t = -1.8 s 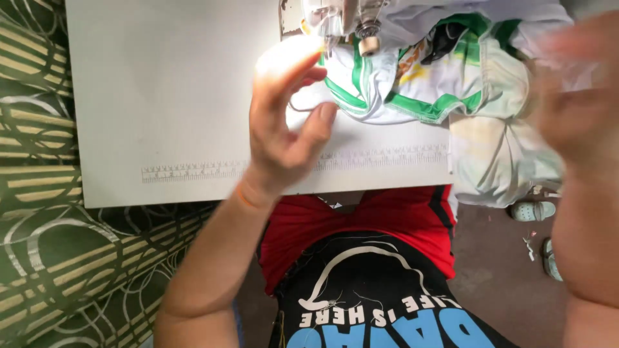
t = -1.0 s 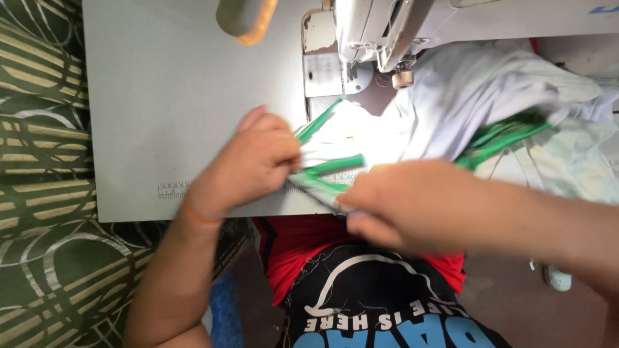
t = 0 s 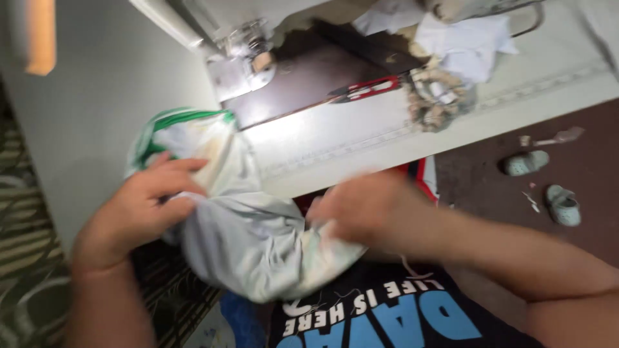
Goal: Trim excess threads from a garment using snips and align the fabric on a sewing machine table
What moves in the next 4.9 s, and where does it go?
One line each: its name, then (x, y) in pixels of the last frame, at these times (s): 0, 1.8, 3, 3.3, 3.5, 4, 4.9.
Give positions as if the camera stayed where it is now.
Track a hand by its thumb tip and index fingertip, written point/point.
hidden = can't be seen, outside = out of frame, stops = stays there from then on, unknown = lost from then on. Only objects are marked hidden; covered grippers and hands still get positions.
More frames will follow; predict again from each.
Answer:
white garment with green trim: (237, 213) (235, 186) (239, 214) (243, 217) (229, 220) (222, 207) (234, 208)
red thread snips: (366, 91) hidden (278, 121) (260, 116) (256, 125) (253, 123) (269, 154)
left hand: (197, 201)/(203, 208) (222, 103)/(211, 91) (236, 161)/(234, 154) (219, 164)/(222, 157) (205, 170)/(210, 168) (200, 162)/(215, 171) (220, 162)/(224, 171)
right hand: (330, 233)/(329, 209) (418, 104)/(399, 76) (266, 116)/(249, 101) (254, 117)/(228, 92) (246, 123)/(221, 108) (235, 150)/(242, 153) (257, 165)/(260, 144)

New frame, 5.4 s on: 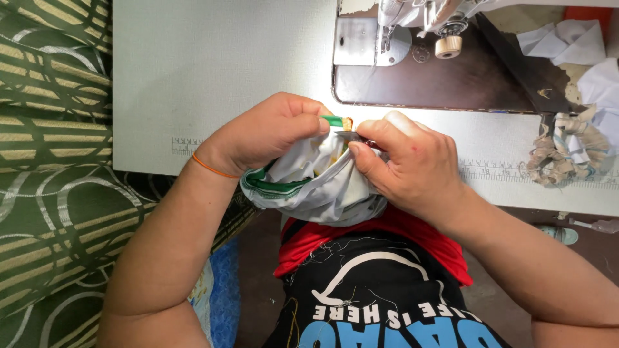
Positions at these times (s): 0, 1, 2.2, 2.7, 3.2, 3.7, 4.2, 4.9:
white garment with green trim: (317, 184) (327, 198) (327, 199) (324, 200) (324, 199) (333, 205) (331, 198) (336, 182)
red thread snips: (364, 140) (332, 126) (369, 144) (354, 137) (369, 137) (377, 151) (380, 143) (391, 97)
left hand: (328, 126)/(325, 142) (308, 139)/(312, 149) (341, 121)/(341, 134) (342, 119)/(343, 131) (336, 129)/(341, 136) (352, 158)/(352, 158) (347, 160)/(344, 162) (345, 129)/(344, 134)
right hand: (357, 147)/(361, 131) (342, 138)/(340, 144) (356, 156)/(361, 153) (355, 148)/(354, 149) (351, 154)/(343, 157) (356, 155)/(370, 140) (362, 148)/(368, 140) (370, 112)/(375, 114)

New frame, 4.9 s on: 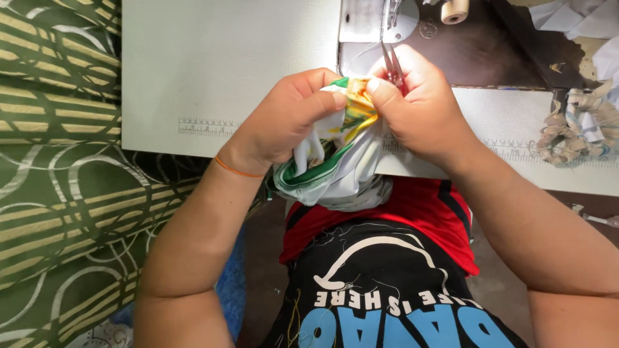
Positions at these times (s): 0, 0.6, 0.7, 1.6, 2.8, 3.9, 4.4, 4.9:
white garment with green trim: (336, 155) (348, 129) (350, 127) (348, 120) (349, 122) (348, 125) (349, 126) (348, 130)
red thread snips: (393, 68) (401, 68) (412, 79) (388, 81) (386, 80) (387, 84) (391, 82) (405, 82)
left hand: (345, 99)/(344, 104) (361, 84)/(359, 85) (365, 82)/(364, 83) (367, 74)/(365, 81) (365, 73)/(359, 87) (366, 77)/(362, 91) (366, 76)/(369, 85) (367, 79)/(371, 81)
right hand: (372, 83)/(377, 86) (391, 69)/(388, 63) (402, 83)/(401, 79) (379, 90)/(366, 87) (379, 89)/(371, 91) (376, 92)/(375, 96) (381, 89)/(377, 96) (396, 87)/(394, 75)

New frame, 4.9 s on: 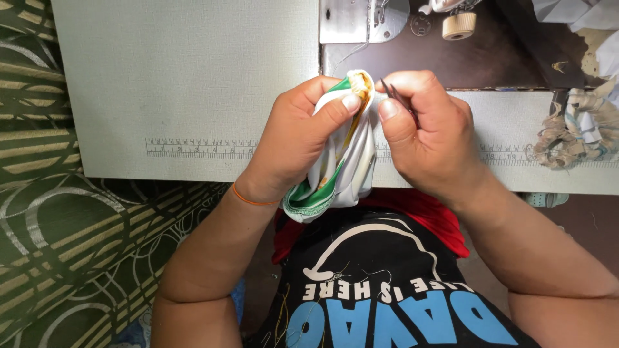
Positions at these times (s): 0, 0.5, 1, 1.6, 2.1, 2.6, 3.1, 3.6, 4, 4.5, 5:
red thread snips: (400, 100) (383, 102) (382, 101) (406, 72) (402, 82) (390, 113) stops
left hand: (357, 99)/(361, 97) (359, 104)/(368, 98) (359, 104)/(367, 98) (358, 107)/(360, 105) (358, 109)/(364, 106) stops
right hand: (390, 106)/(387, 90) (370, 106)/(388, 87) (376, 104)/(390, 93) (377, 92)/(379, 89) (372, 96)/(372, 101) (376, 124)/(369, 122) (376, 123)/(361, 115) (377, 123)/(361, 113) (375, 122)/(367, 120) stops

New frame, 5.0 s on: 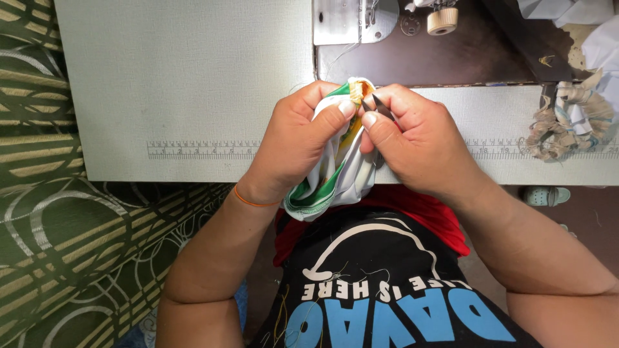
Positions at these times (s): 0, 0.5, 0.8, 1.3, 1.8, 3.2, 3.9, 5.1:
red thread snips: (379, 108) (378, 108) (378, 108) (378, 107) (378, 107) (410, 109) (386, 116) (413, 103)
right hand: (367, 118)/(359, 118) (364, 117)/(360, 120) (363, 116)/(361, 123) (364, 115)/(356, 116) (365, 115)/(357, 117) (394, 104)/(391, 92) (372, 123)/(388, 95) (403, 109)/(414, 81)

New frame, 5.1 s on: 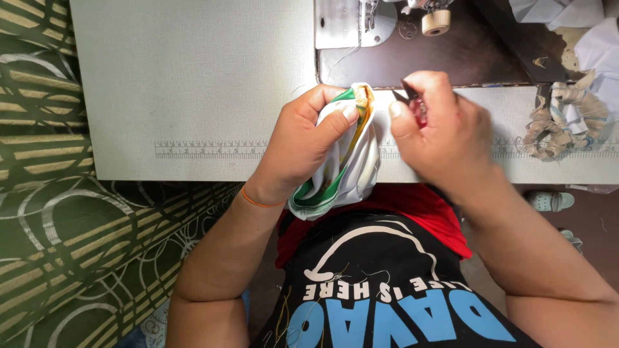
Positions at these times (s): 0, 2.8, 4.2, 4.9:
white garment with green trim: (345, 159) outside (228, 174) (202, 149)
red thread snips: (413, 102) hidden (448, 117) (448, 117)

